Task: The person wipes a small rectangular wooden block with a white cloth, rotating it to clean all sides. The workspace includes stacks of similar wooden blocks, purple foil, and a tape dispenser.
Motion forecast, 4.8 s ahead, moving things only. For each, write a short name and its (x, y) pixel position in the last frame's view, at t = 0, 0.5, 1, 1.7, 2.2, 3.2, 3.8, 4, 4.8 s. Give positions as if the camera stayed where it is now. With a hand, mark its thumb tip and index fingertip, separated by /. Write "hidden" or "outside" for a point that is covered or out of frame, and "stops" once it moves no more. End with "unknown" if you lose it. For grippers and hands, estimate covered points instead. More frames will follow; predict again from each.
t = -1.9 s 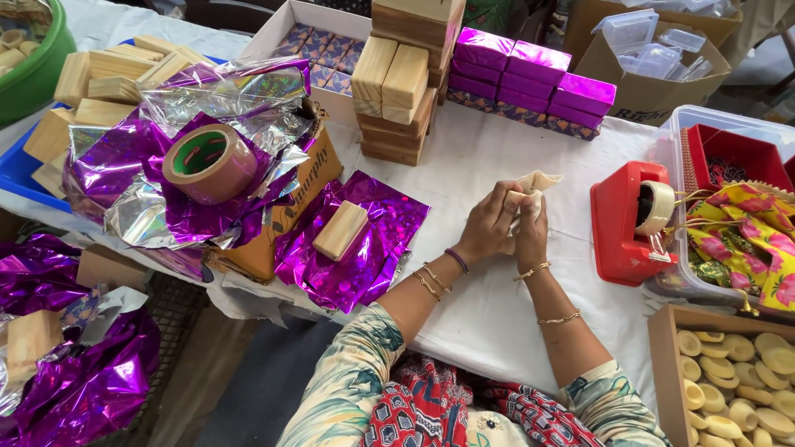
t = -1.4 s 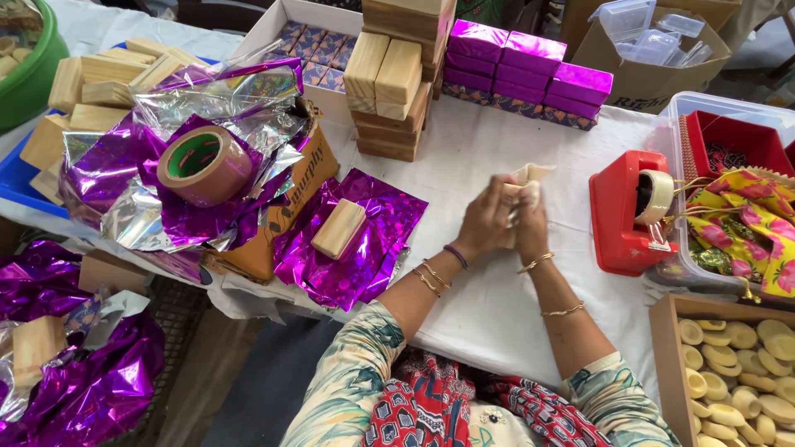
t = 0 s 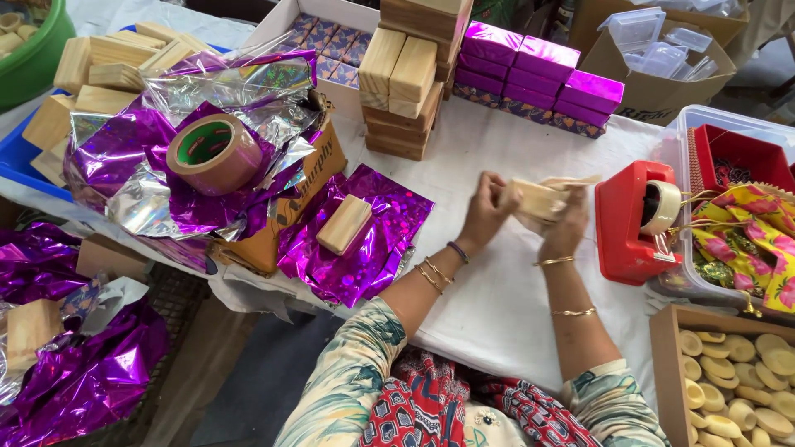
small rectangular wooden block: (533, 201) (517, 203) (544, 220) (529, 206) (494, 177) (525, 202) (523, 203) (498, 180) (516, 192)
white wiping cloth: (555, 202) (542, 200) (575, 191) (544, 186) (506, 205) (530, 185) (530, 184) (508, 207) (526, 182)
left hand: (513, 187)/(499, 184) (495, 177)/(505, 185) (542, 241)/(539, 222) (532, 202)/(517, 188) (484, 171)/(472, 152) (522, 201)/(515, 172) (524, 209)/(517, 175) (487, 173)/(482, 156) (504, 201)/(508, 173)
right hand: (578, 186)/(553, 183) (557, 192)/(543, 184) (600, 192)/(586, 180) (550, 194)/(537, 182) (504, 203)/(507, 182) (545, 195)/(540, 180) (543, 191)/(538, 177) (504, 202)/(501, 187) (522, 198)/(517, 187)

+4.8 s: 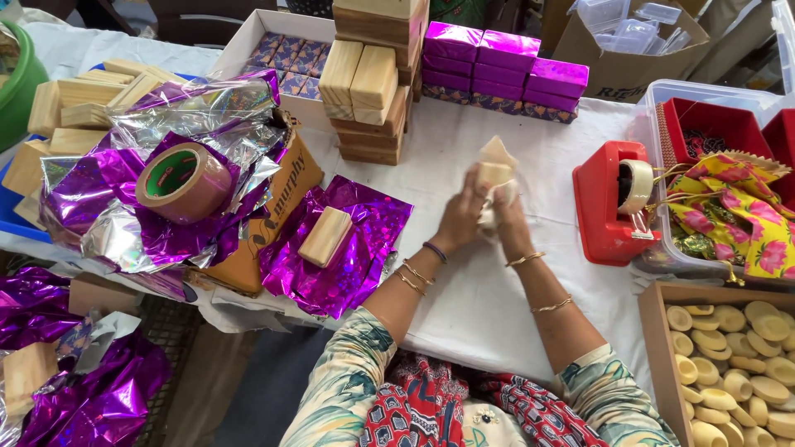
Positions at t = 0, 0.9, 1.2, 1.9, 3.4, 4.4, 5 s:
small rectangular wooden block: (492, 186) (508, 218) (471, 177) (471, 176) (501, 208) (479, 181) (508, 209)
white wiping cloth: (501, 176) (514, 181) (486, 200) (482, 200) (511, 174) (489, 185) (531, 213)
left hand: (482, 197)/(481, 169) (510, 206)/(504, 183) (461, 173)/(454, 158) (459, 168)/(452, 154) (492, 195)/(483, 175) (489, 198)/(486, 177) (505, 198)/(497, 193)
right hand: (498, 192)/(494, 181) (539, 181)/(519, 175) (482, 198)/(480, 181) (482, 199)/(488, 180) (520, 182)/(513, 171) (491, 201)/(495, 186) (553, 181)/(543, 199)

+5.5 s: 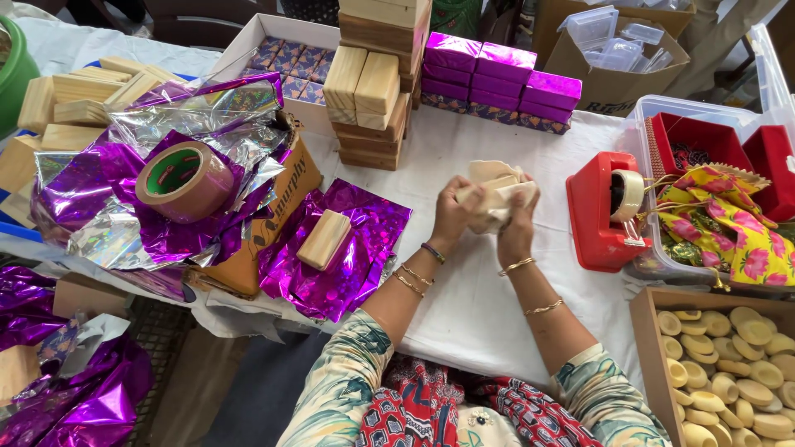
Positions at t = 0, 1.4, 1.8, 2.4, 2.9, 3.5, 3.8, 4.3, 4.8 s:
small rectangular wooden block: (487, 202) (491, 215) (460, 187) (460, 184) (486, 205) (482, 201) (464, 187) (466, 185) (450, 188)
white wiping cloth: (503, 191) (494, 188) (465, 213) (467, 214) (486, 187) (478, 186) (472, 211) (475, 210) (464, 205)
left hand: (477, 185)/(471, 192) (503, 212)/(489, 184) (448, 177)/(449, 166) (455, 174)/(458, 168) (489, 206)/(487, 187) (484, 199)/(478, 183) (453, 180)/(454, 172) (459, 178)/(456, 168) (443, 167)/(436, 163)
right hand: (525, 190)/(522, 174) (510, 190)/(514, 167) (470, 211)/(484, 181) (468, 210)/(481, 186) (505, 194)/(509, 176) (494, 198)/(492, 183) (472, 208)/(480, 185) (476, 211)/(486, 188) (478, 206)/(481, 183)

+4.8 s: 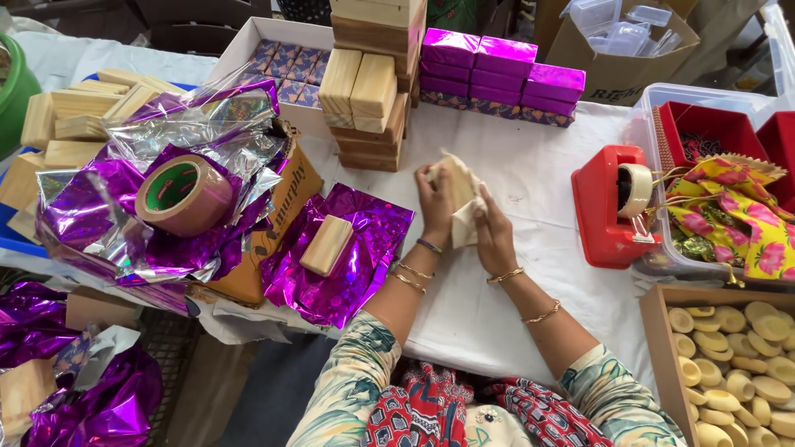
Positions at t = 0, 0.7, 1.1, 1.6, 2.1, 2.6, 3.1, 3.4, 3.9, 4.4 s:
small rectangular wooden block: (452, 189) (509, 208) (502, 209) (487, 189) (454, 184) (476, 188) (474, 187) (473, 187) (471, 184) (446, 176)
white wiping cloth: (466, 206) (520, 200) (524, 193) (490, 195) (460, 211) (476, 200) (506, 195) (471, 218) (469, 223) (479, 213)
left hand: (444, 168)/(437, 164) (506, 208)/(505, 196) (504, 203)/(495, 180) (475, 191)/(470, 164) (446, 177)/(439, 156) (467, 187)/(454, 155) (497, 212)/(498, 176) (465, 185)/(457, 161) (467, 184)/(460, 155) (440, 168)/(426, 148)
right hand: (480, 207)/(483, 184) (545, 185)/(533, 186) (540, 191)/(536, 175) (483, 204)/(503, 171) (460, 213)/(473, 183) (477, 207)/(495, 179) (516, 191)/(522, 175) (474, 204)/(488, 182) (477, 206)/(491, 185) (481, 208)/(484, 188)

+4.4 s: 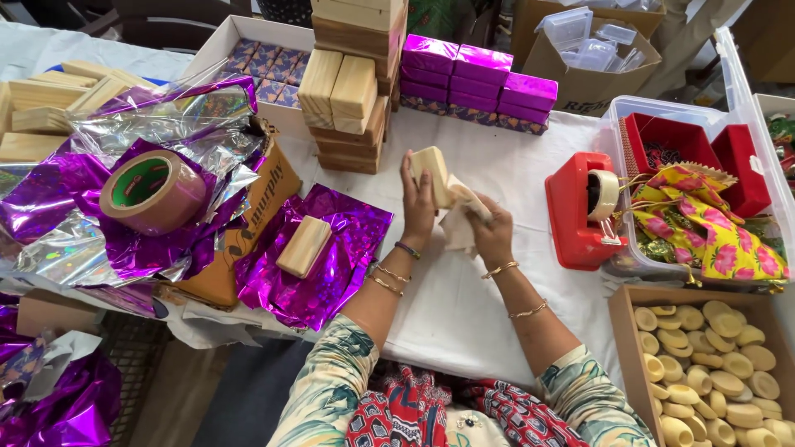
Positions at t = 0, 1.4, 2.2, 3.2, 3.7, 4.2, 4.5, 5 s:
small rectangular wooden block: (431, 178) (468, 200) (444, 186) (439, 185) (468, 200) (489, 223) (461, 196) (473, 194)
white wiping cloth: (463, 215) (477, 189) (456, 192) (448, 209) (476, 200) (504, 193) (469, 226) (475, 217)
left hand: (426, 169)/(411, 149) (472, 199)/(459, 172) (445, 182)/(437, 167) (432, 183)/(428, 162) (466, 203)/(456, 177) (489, 226)/(486, 189) (456, 199)/(446, 169) (462, 192)/(459, 167)
right hand: (466, 210)/(469, 190) (478, 198)/(495, 171) (457, 208)/(468, 176) (449, 217)/(463, 185) (477, 202)/(480, 189) (511, 197)/(505, 189) (465, 215)/(463, 206) (476, 208)/(472, 198)

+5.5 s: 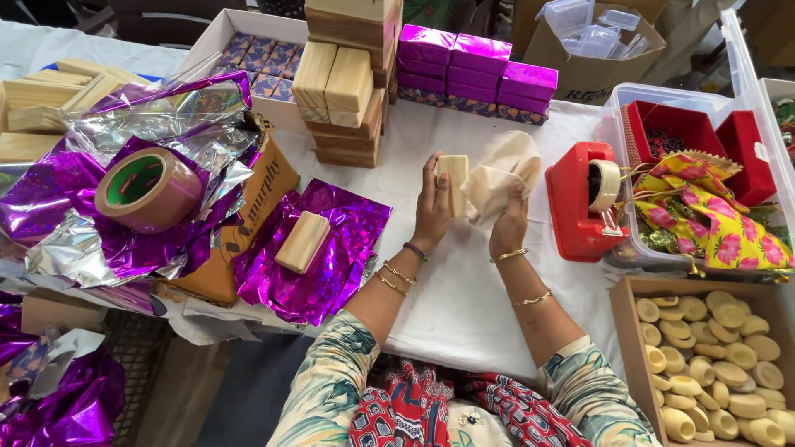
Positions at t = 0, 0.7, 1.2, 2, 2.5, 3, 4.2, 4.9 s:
small rectangular wooden block: (452, 185) (456, 185) (438, 185) (481, 168) (468, 189) (468, 190) (473, 196) (476, 218)
white wiping cloth: (501, 178) (475, 181) (442, 175) (482, 175) (513, 184) (487, 187) (476, 177) (482, 216)
left hand: (446, 175)/(440, 153) (448, 173)/(442, 150) (426, 168)/(445, 163) (468, 188)/(482, 189) (481, 195)/(473, 179) (476, 189)/(477, 181) (459, 193)/(479, 182) (471, 197)/(496, 213)
right hand: (513, 190)/(499, 184) (478, 197)/(474, 182) (445, 213)/(448, 184) (471, 195)/(497, 162) (527, 175)/(529, 167) (488, 203)/(490, 172) (486, 186)/(495, 158) (502, 189)/(489, 179)

